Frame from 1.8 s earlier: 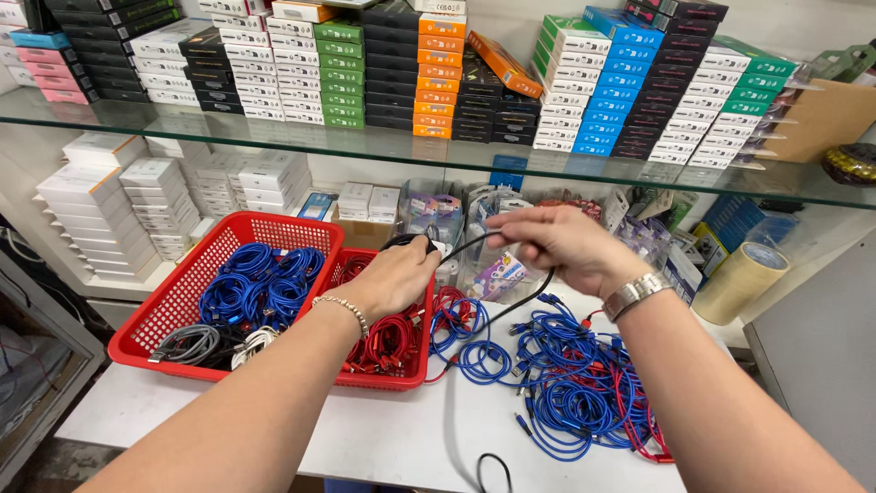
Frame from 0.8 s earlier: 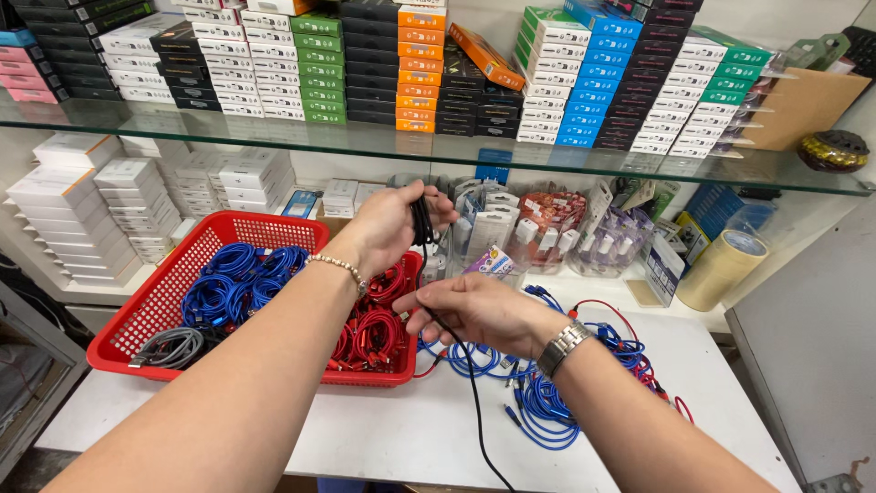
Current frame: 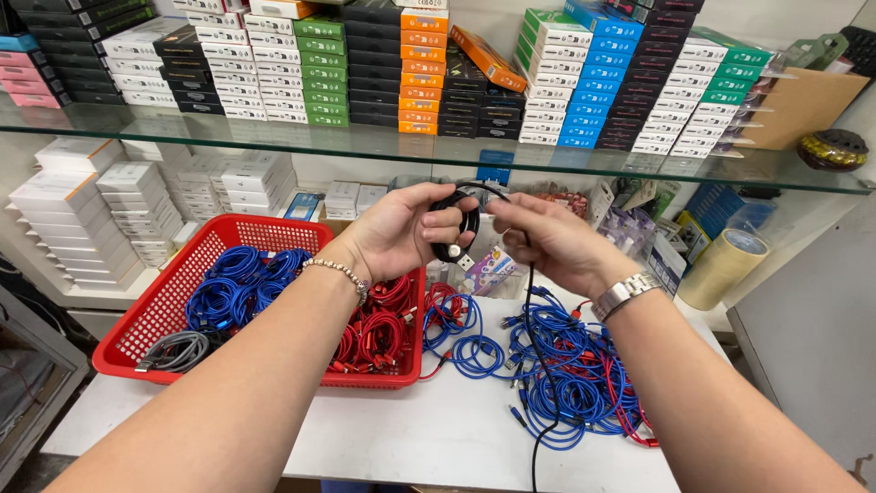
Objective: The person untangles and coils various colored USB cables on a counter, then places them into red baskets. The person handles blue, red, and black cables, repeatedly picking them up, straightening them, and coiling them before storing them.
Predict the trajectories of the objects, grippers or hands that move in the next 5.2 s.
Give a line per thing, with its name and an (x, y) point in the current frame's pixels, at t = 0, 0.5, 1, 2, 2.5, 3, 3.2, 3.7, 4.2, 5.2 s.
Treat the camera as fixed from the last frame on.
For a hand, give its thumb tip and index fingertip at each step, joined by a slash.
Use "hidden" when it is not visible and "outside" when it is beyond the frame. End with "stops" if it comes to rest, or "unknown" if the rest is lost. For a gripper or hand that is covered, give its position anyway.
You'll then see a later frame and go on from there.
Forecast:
black USB cable: (458, 226) (444, 230) (459, 236) (479, 254) (443, 282) (470, 243) (468, 207) (433, 209) (451, 245) (479, 231)
left hand: (451, 185)/(469, 205) (437, 190)/(460, 208) (454, 192)/(459, 212) (490, 222)/(489, 252) (444, 197)/(446, 216) (480, 206)/(479, 240) (463, 158)/(473, 187) (449, 197)/(436, 220) (462, 198)/(464, 221) (469, 225)/(477, 237)
right hand: (495, 207)/(488, 211) (448, 239)/(445, 228) (489, 210)/(479, 213) (517, 214)/(523, 228) (429, 279)/(416, 291) (515, 208)/(511, 222) (513, 216)/(506, 227) (437, 248)/(439, 264) (476, 222)/(464, 232) (492, 219)/(484, 200)

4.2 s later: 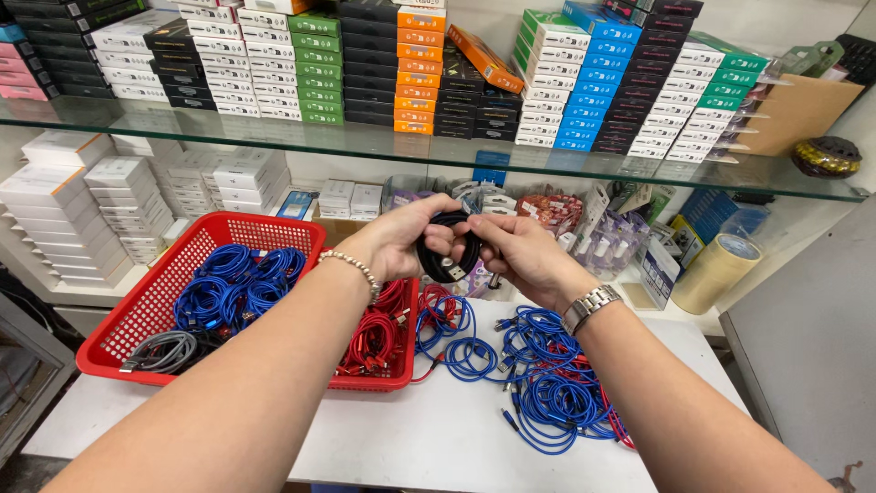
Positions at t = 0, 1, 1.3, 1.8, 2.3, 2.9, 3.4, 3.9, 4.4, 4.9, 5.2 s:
black USB cable: (449, 246) (477, 232) (482, 213) (471, 252) (484, 250) (472, 226) (496, 219) (495, 228) (489, 240) (470, 271) (438, 275)
left hand: (461, 199)/(463, 222) (468, 226)/(475, 238) (468, 208)/(482, 216) (453, 250)/(442, 241) (474, 240)/(478, 255) (454, 220)/(451, 218) (489, 224)/(474, 221) (488, 229)/(486, 227) (480, 238)/(477, 241) (466, 260)/(457, 259) (434, 260)/(431, 269)
right hand: (475, 223)/(463, 233) (491, 221)/(483, 202) (510, 214)/(491, 200) (487, 206)/(468, 230) (496, 238)/(482, 235) (536, 227)/(520, 233) (519, 220)/(524, 216) (505, 233)/(493, 233) (495, 241)/(491, 270) (492, 267)/(478, 272) (463, 265)/(447, 263)

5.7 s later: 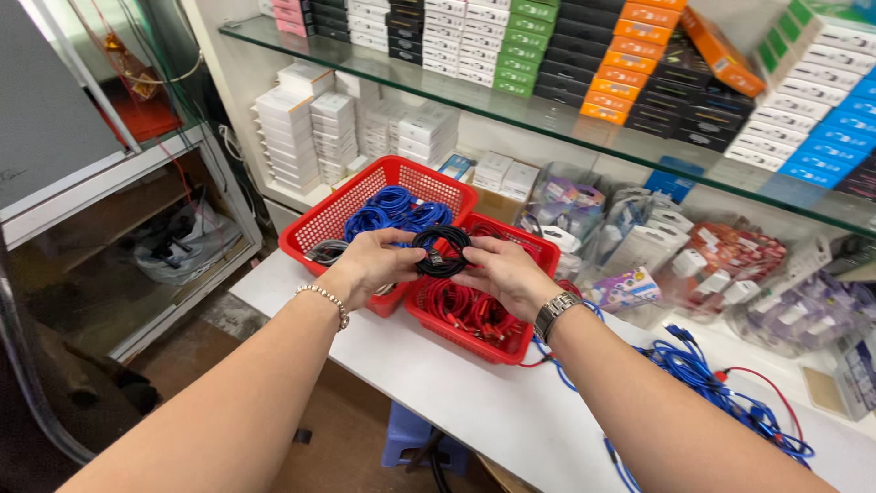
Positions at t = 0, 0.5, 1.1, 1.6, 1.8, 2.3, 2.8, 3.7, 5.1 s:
black USB cable: (441, 251) (388, 263) (376, 272) stops
tangle of blue and red cables: (712, 390) (712, 390) (712, 390) (712, 390) (712, 390) (712, 390) (712, 390) (683, 448) (699, 392)
left hand: (419, 253)/(416, 244) (374, 270)/(369, 256) (331, 259)/(319, 238) (347, 275)/(345, 239) (345, 265)/(346, 231) (435, 226)/(435, 216) (564, 270)/(566, 264) (675, 388)/(672, 388) (713, 242)/(717, 234)
right hand: (467, 249)/(457, 244) (396, 272)/(409, 252) (378, 255)/(380, 251) (348, 255)/(355, 254) (355, 240)/(357, 241) (437, 226)/(438, 224) (578, 288)/(578, 288) (714, 416)/(723, 403) (838, 368)/(849, 378)

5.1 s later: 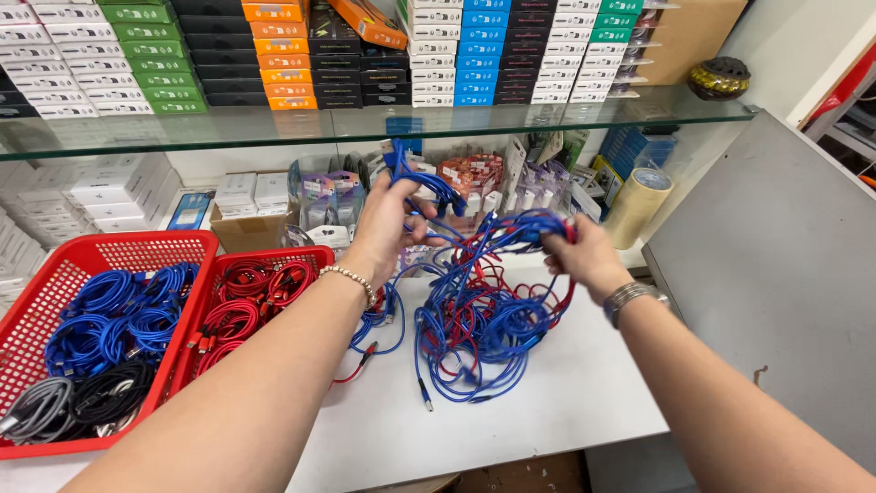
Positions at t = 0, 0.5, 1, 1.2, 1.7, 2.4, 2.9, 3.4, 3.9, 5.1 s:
tangle of blue and red cables: (482, 304) (489, 321) (466, 328) (464, 327) (489, 324) (518, 309) (510, 317) (490, 307) (471, 321) (466, 331)
blue USB cable: hidden hidden hidden hidden hidden hidden hidden (503, 212) (470, 249) (404, 265)
left hand: (413, 187)/(417, 178) (397, 338)/(389, 313) (385, 306)/(368, 315) (400, 291)/(399, 288) (439, 310)/(423, 318) (524, 253)/(524, 235) (517, 262)/(516, 248) (486, 208)/(482, 210) (467, 212)/(472, 223) (381, 238)/(390, 248)
right hand: (544, 234)/(553, 236) (574, 365)/(563, 329) (463, 327)/(452, 320) (463, 292)/(462, 281) (528, 199)/(513, 190) (587, 231)/(586, 221) (623, 202)/(614, 208) (618, 273)/(607, 279) (520, 311)/(529, 311) (576, 276)/(568, 270)

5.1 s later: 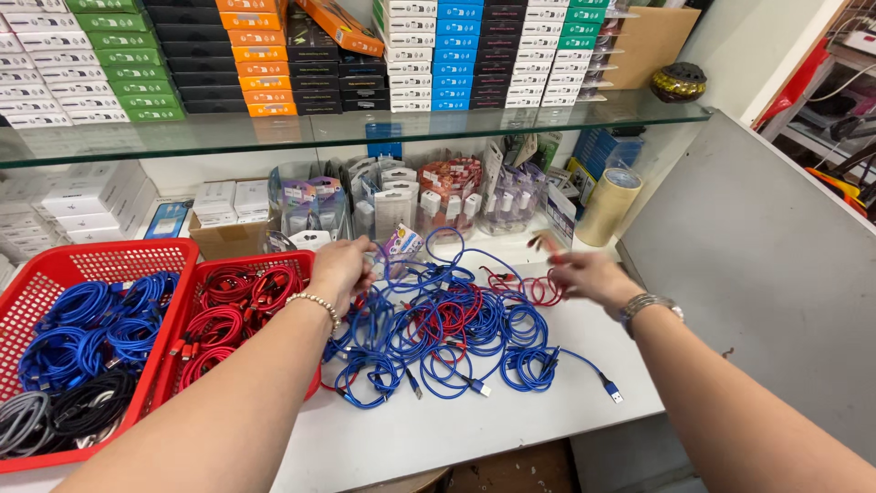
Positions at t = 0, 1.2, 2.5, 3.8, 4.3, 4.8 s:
blue USB cable: (390, 267) (466, 234) (512, 193) (414, 241) (335, 235) (298, 237)
left hand: (366, 241)/(375, 250) (273, 229)/(291, 236) (447, 196)/(435, 210) (435, 250)/(429, 255) (343, 230)/(344, 231) (283, 231)/(290, 237)
right hand: (555, 271)/(548, 266) (632, 219)/(625, 213) (604, 185)/(590, 191) (434, 203)/(411, 215) (415, 246)/(418, 262) (514, 287)/(515, 292)

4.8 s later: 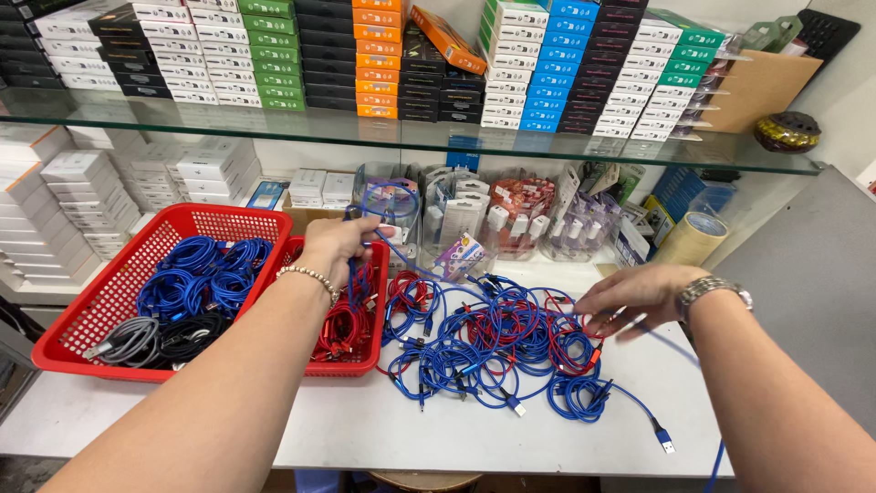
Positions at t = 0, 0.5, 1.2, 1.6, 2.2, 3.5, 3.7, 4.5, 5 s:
blue USB cable: (386, 226) (434, 233) (462, 234) (465, 209) (453, 216) (423, 210) (407, 221) (428, 207) (467, 245)
left hand: (375, 218)/(379, 225) (422, 204)/(432, 222) (454, 232)/(447, 261) (478, 157)/(505, 169) (464, 177)/(484, 189) (429, 168)/(445, 180) (418, 215)/(419, 228) (436, 199)/(437, 215) (466, 198)/(472, 225)
right hand: (581, 308)/(578, 314) (542, 256)/(527, 273) (521, 211)/(514, 225) (520, 255)/(512, 262) (508, 259)/(500, 274) (420, 277)/(402, 301) (432, 273)/(419, 298) (430, 285)/(411, 310) (519, 225)/(508, 239)

